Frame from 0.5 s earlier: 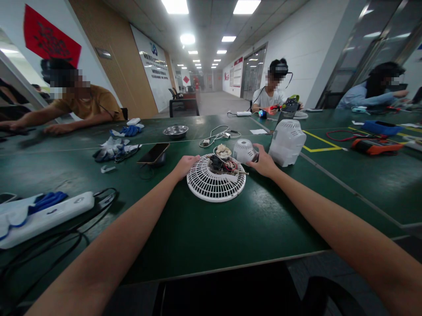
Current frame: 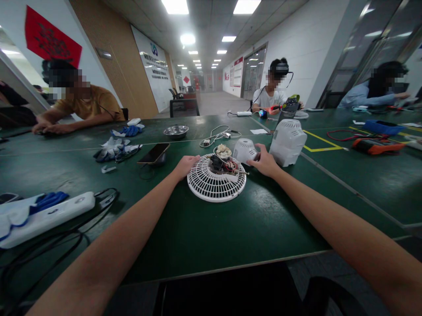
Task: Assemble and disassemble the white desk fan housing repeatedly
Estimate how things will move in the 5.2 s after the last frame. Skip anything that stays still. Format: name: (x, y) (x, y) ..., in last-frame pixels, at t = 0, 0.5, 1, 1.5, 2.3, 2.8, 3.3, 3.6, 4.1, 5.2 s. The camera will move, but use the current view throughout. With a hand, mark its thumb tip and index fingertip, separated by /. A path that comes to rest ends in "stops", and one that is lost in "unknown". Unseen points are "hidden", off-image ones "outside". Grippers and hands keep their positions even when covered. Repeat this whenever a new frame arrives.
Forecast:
small white vented motor cover: (245, 151) (245, 151) (245, 151) (245, 151) (245, 152) (244, 152) (244, 152) (244, 152) (244, 151) (223, 150)
left hand: (203, 156)/(200, 164) (202, 156)/(199, 165) (202, 155)/(201, 164) (201, 155)/(202, 164) (202, 156)/(201, 165) (202, 156)/(201, 165) (201, 156)/(200, 165) (201, 156)/(201, 164) (201, 156)/(201, 164) (203, 147)/(215, 148)
right hand: (248, 162)/(253, 146) (247, 163)/(253, 146) (247, 163)/(253, 147) (247, 163)/(253, 147) (247, 164)/(253, 147) (246, 164)/(253, 147) (246, 164)/(253, 147) (246, 164)/(252, 147) (247, 163)/(253, 147) (233, 165)/(239, 142)

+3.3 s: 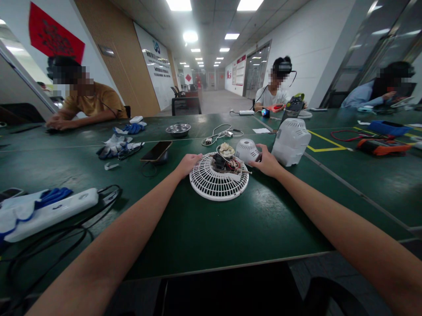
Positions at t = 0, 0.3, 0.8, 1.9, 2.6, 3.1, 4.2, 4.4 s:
small white vented motor cover: (247, 151) (247, 151) (247, 150) (228, 149) (227, 158) (227, 158) (230, 161) (231, 162)
left hand: (204, 154)/(203, 163) (204, 154)/(203, 163) (204, 154)/(203, 163) (206, 146)/(218, 147) (223, 173)/(224, 155) (222, 173)/(224, 157) (229, 183)/(224, 139) (230, 182)/(228, 143)
right hand: (249, 163)/(256, 146) (249, 163)/(255, 146) (250, 163)/(256, 147) (236, 164)/(243, 141) (235, 170)/(236, 146) (231, 172)/(234, 144) (235, 174)/(235, 144) (235, 174)/(234, 145)

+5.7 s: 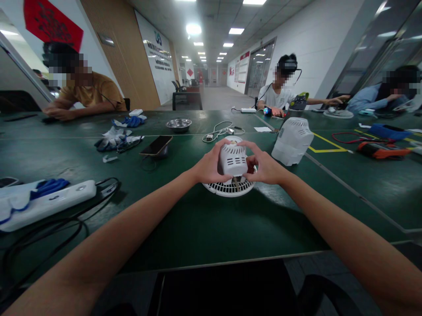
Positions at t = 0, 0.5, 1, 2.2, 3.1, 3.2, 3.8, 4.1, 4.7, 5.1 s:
round white fan grille with motor: (229, 176) (229, 175) (228, 172) (228, 171) (228, 173) (228, 173) (228, 173) (228, 172) (233, 153) (232, 154)
small white vented motor cover: (233, 159) (234, 156) (235, 155) (239, 153) (239, 154) (239, 154) (239, 153) (238, 152) (244, 159) (244, 158)
left hand: (230, 179)/(230, 143) (228, 176)/(225, 137) (205, 153)/(204, 159) (205, 154)/(200, 163) (205, 154)/(201, 164) (205, 154)/(201, 164) (205, 155)/(200, 163) (205, 153)/(201, 163) (210, 144)/(203, 142) (216, 154)/(214, 153)
right hand: (244, 177)/(238, 146) (239, 172)/(240, 144) (246, 167)/(245, 138) (250, 159)/(248, 140) (278, 162)/(276, 160) (276, 171)/(274, 166) (242, 171)/(248, 143) (241, 171)/(247, 138) (249, 150)/(243, 153) (248, 151)/(242, 151)

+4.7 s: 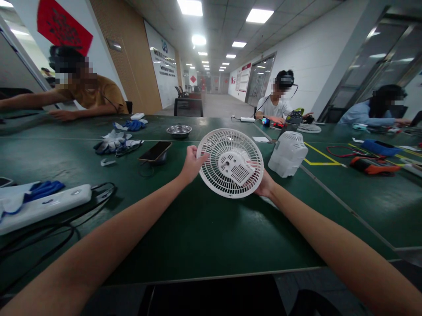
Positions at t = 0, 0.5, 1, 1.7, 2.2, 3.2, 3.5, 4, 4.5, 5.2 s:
round white fan grille with motor: (230, 163) (229, 164) (229, 165) (219, 162) stops
small white vented motor cover: (241, 169) (240, 169) (259, 156) (256, 163) (256, 163) hidden hidden hidden hidden (255, 157)
left hand: (208, 155)/(201, 152) (213, 163)/(211, 163) (213, 164)/(212, 165) (206, 163)/(205, 163) stops
right hand: (245, 162)/(239, 165) (244, 163)/(239, 162) (252, 162)/(261, 148) (284, 154)/(304, 140) (274, 162)/(293, 154) (277, 155)/(298, 146) (281, 151)/(301, 142) (288, 149)/(308, 140) (290, 149)/(310, 138) (249, 165)/(259, 158)

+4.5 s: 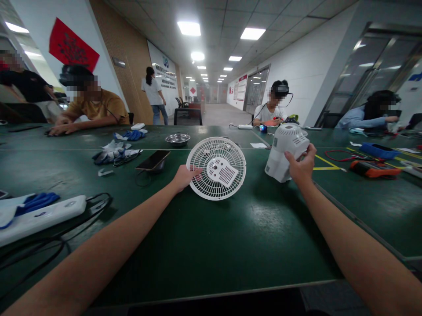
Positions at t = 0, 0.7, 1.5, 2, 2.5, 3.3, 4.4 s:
round white fan grille with motor: (216, 169) (217, 168) (217, 169) (222, 175) (217, 190) stops
right hand: (286, 154)/(306, 143) (246, 171)/(257, 164) (237, 168)/(230, 178) (239, 172)/(244, 169) (237, 176)/(241, 171) (247, 176)/(254, 157) (254, 163)/(258, 159)

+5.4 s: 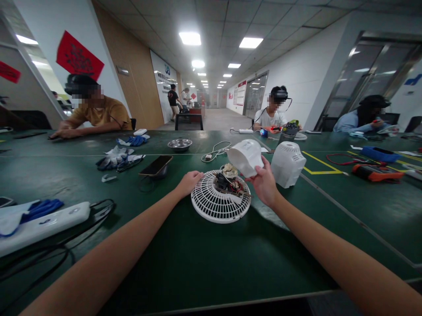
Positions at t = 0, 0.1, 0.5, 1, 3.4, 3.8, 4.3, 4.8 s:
small white vented motor cover: (245, 158) (242, 158) (227, 175) (228, 175) (227, 185) (224, 185) stops
left hand: (204, 172)/(203, 180) (204, 173)/(203, 180) (204, 173)/(203, 180) (214, 181)/(218, 171) unknown
right hand: (254, 166)/(257, 155) (245, 174)/(255, 154) (234, 192)/(237, 163) (234, 191)/(238, 162) (234, 195)/(237, 163) (236, 198)/(235, 166) (237, 201)/(233, 168) (237, 199)/(232, 168)

